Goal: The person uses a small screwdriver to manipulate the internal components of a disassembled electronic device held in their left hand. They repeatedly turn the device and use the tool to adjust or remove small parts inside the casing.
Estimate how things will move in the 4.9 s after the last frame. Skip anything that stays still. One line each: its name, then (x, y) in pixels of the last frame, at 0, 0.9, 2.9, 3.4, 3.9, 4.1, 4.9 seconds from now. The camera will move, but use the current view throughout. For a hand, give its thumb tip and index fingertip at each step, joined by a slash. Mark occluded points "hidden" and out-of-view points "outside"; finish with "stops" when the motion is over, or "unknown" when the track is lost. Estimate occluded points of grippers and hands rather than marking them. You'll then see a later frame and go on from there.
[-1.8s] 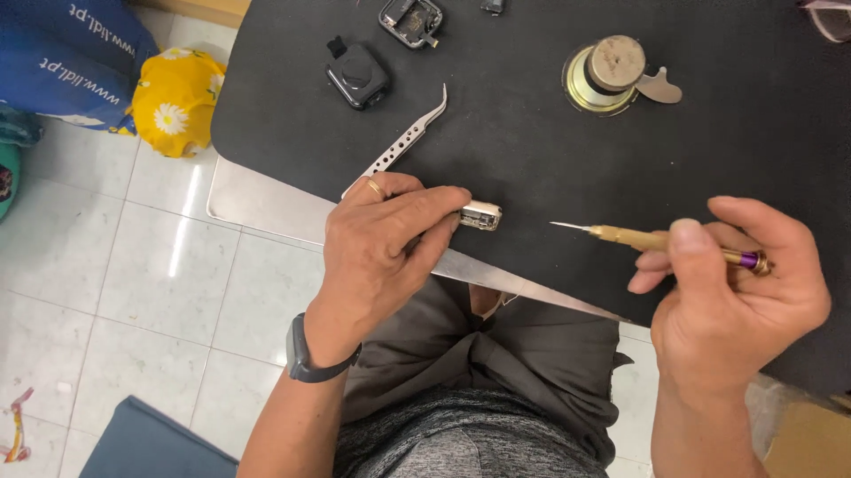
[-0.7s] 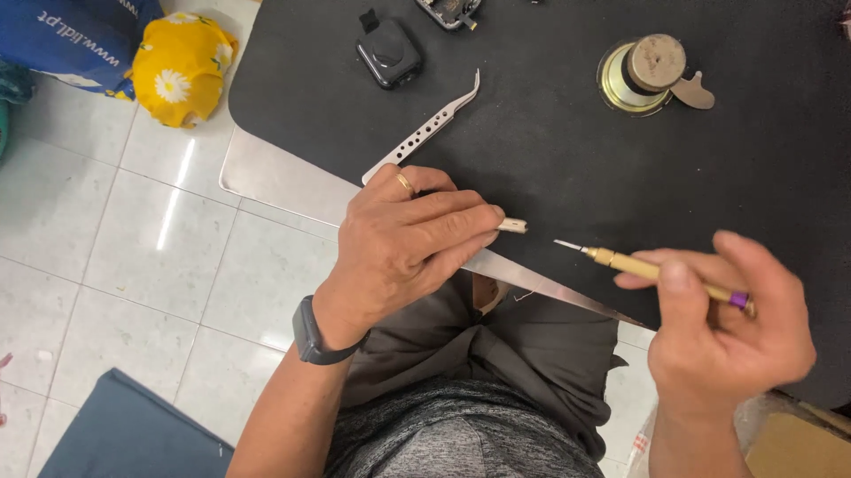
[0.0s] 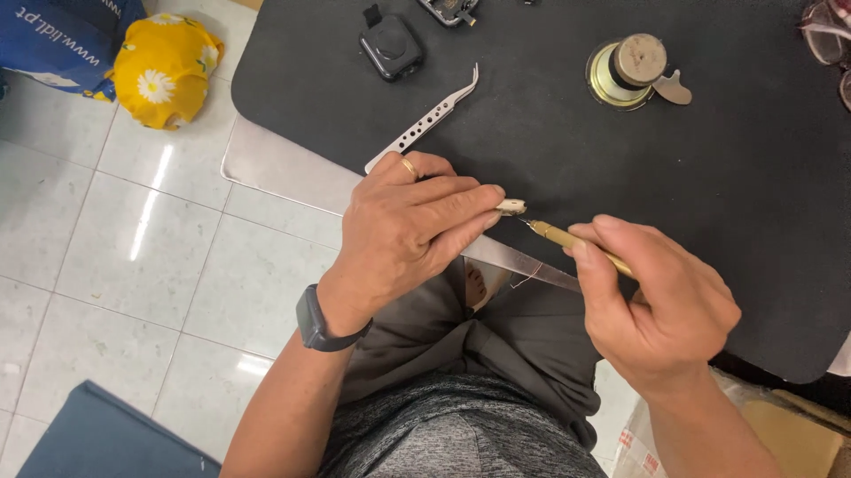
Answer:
gold smartwatch casing: (508, 207) (502, 204) (496, 197) (506, 197) (504, 197) (500, 197) (548, 205)
gold precision screwdriver: (585, 248) hidden hidden (684, 258) (621, 207) (606, 219) (607, 229)
left hand: (497, 207)/(497, 190) (491, 210)/(494, 192) (505, 222)/(494, 168) (516, 217)/(494, 175) (509, 211)/(509, 171) (500, 214)/(512, 163) (538, 209)/(563, 171)
right hand: (593, 228)/(602, 227) (525, 205)/(507, 183) unknown

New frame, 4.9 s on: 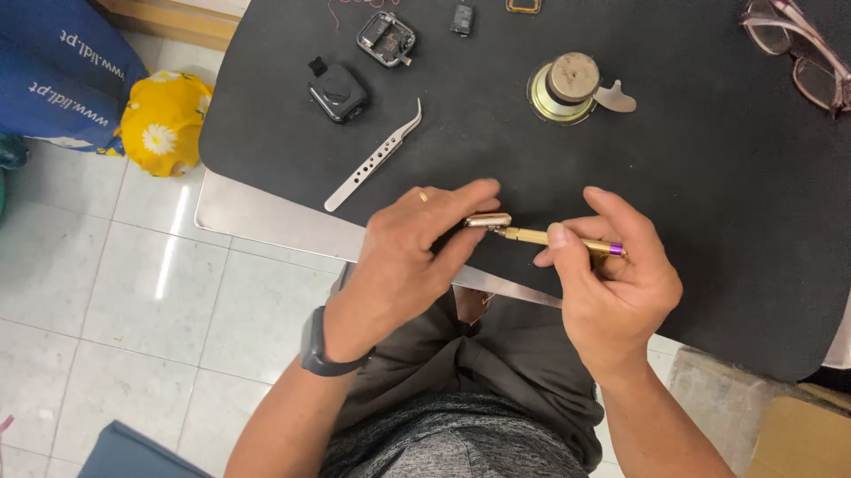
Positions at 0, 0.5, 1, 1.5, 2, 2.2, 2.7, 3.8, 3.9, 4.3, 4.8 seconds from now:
gold precision screwdriver: (553, 239) (573, 244) (571, 247) (575, 254) (569, 252) (568, 252) hidden (492, 235) stops
left hand: (481, 226)/(495, 190) (474, 217)/(491, 187) (482, 220)/(500, 202) (487, 212)/(493, 207) (487, 210)/(491, 210) (486, 210)/(490, 207) (483, 209)/(490, 207) (477, 211)/(491, 199) stops
right hand: (561, 227)/(588, 196) (589, 232)/(614, 206) (580, 232)/(610, 212) (591, 230)/(606, 226) (578, 229)/(594, 219) (574, 230)/(593, 219) (522, 218)/(535, 224) (513, 207)/(481, 203) (499, 205)/(502, 215) (509, 208)/(501, 212) (505, 217)/(486, 210)

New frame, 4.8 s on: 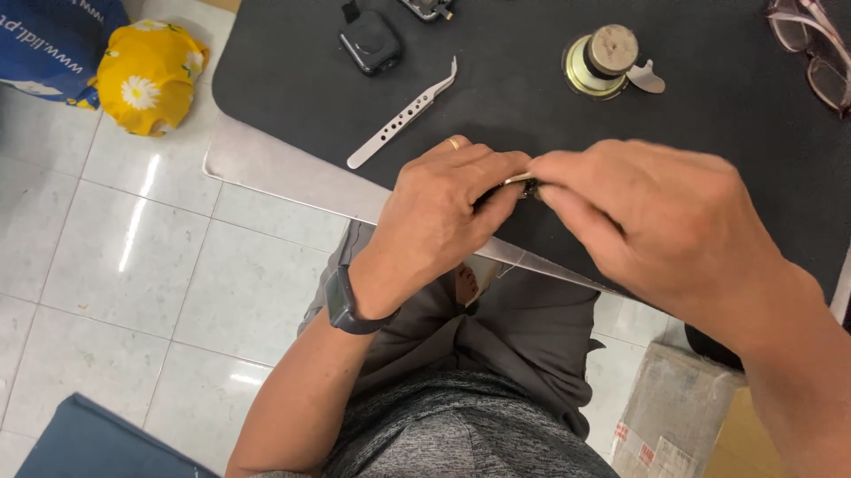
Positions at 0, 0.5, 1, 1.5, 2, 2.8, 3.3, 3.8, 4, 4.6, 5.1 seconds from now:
gold precision screwdriver: (544, 196) (544, 195) (545, 194) (544, 195) (543, 195) (540, 195) (539, 196) (583, 195) (547, 197) (545, 196) hidden
right hand: (553, 180)/(535, 172) (559, 191)/(531, 186) (569, 184)/(529, 168) (548, 160)/(556, 178) (581, 169)/(533, 155) (564, 163)/(540, 169) (557, 183)/(534, 160) (547, 172)/(559, 171) (570, 185)/(532, 175) (566, 187)/(530, 173) (538, 167)/(542, 170)

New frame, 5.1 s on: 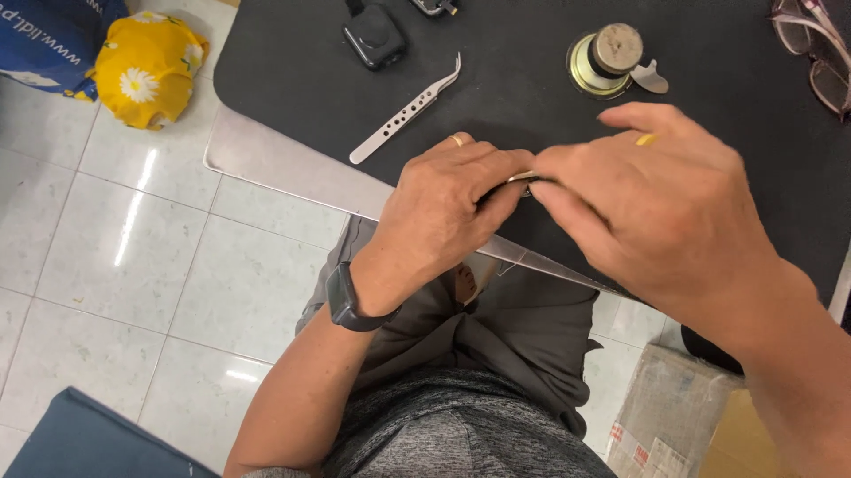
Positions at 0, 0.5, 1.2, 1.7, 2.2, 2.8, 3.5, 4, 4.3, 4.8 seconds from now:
gold precision screwdriver: hidden hidden (571, 189) (571, 192) (572, 195) (635, 196) (653, 209) (643, 213) (639, 214) (636, 215)
left hand: (517, 171)/(533, 164) (520, 172)/(532, 164) (520, 172)/(534, 161) (520, 172)/(534, 161) (520, 174)/(540, 158) (524, 172)/(547, 155) (511, 178)/(556, 157) (514, 181)/(547, 149) (529, 178)/(541, 154) (532, 172)/(533, 143)
right hand: (543, 164)/(548, 167) (541, 170)/(550, 159) (545, 174)/(551, 162) (548, 171)/(551, 163) (548, 171)/(545, 154) (604, 172)/(626, 160) (665, 190)/(690, 174) (656, 189)/(679, 176) (651, 190)/(675, 174) (646, 191)/(671, 173)

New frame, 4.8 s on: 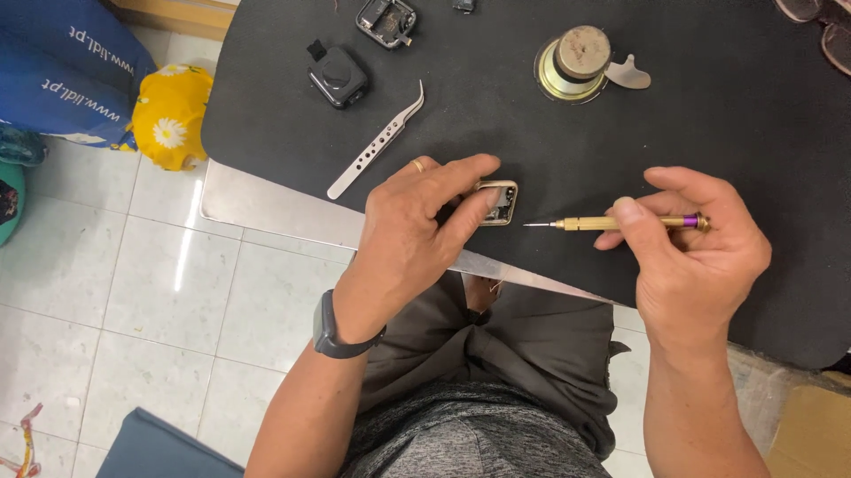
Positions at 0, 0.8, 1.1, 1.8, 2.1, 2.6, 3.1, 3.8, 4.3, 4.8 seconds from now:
gold smartwatch casing: (496, 203) (510, 202) (524, 204) (548, 222) (552, 235) (549, 230) (546, 220) (536, 191) stops
gold precision screwdriver: (616, 223) (616, 222) (615, 221) (658, 221) (659, 219) (659, 220) (663, 211) (685, 208) (654, 223) (592, 219)
left hand: (494, 194)/(492, 165) (519, 177)/(508, 177) (519, 198)/(530, 185) (520, 214)/(546, 208) (522, 220)/(551, 224) (523, 222)/(549, 214) (532, 224)/(537, 211) (506, 211)/(535, 192) (504, 206)/(530, 187) (501, 204)/(527, 186)
right hand: (624, 198)/(647, 178) (625, 202)/(661, 163) (622, 200)/(651, 165) (677, 196)/(711, 162) (696, 192)/(721, 158) (691, 194)/(720, 158) (691, 188)/(740, 152) (667, 192)/(687, 141) (640, 199)/(671, 171) (587, 193)/(599, 186)

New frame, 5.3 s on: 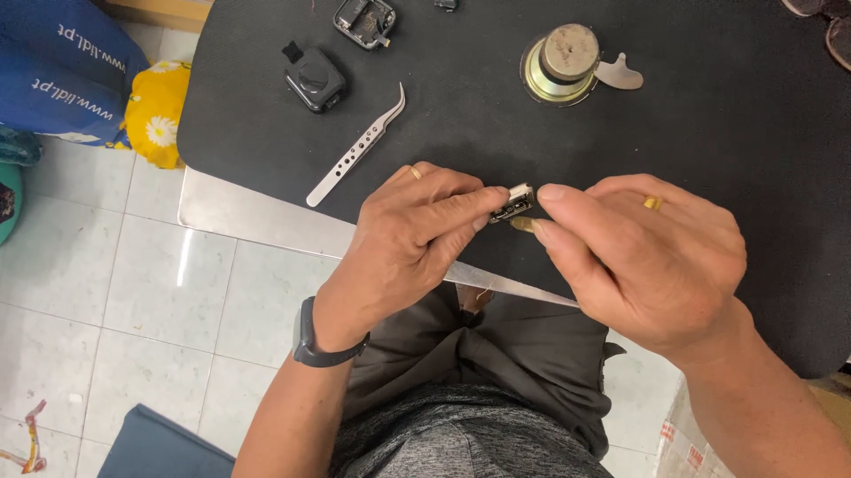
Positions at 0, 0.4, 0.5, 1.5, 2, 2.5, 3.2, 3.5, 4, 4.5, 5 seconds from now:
left hand: (484, 215)/(506, 194) (484, 214)/(506, 194) (483, 214)/(505, 193) (482, 214)/(506, 192) (479, 219)/(500, 196) (474, 216)/(476, 222) (477, 218)/(494, 214) (477, 218)/(499, 206) (475, 220)/(499, 196) (468, 212)/(480, 224) (472, 213)/(490, 212)
right hand: (543, 201)/(551, 200) (532, 203)/(540, 197) (532, 199)/(536, 195) (493, 198)/(497, 198) (495, 200)/(480, 228) (501, 217)/(447, 210) (491, 215)/(472, 220) (490, 222)/(461, 224) (501, 218)/(444, 237) (508, 206)/(428, 223) (480, 218)/(448, 219)

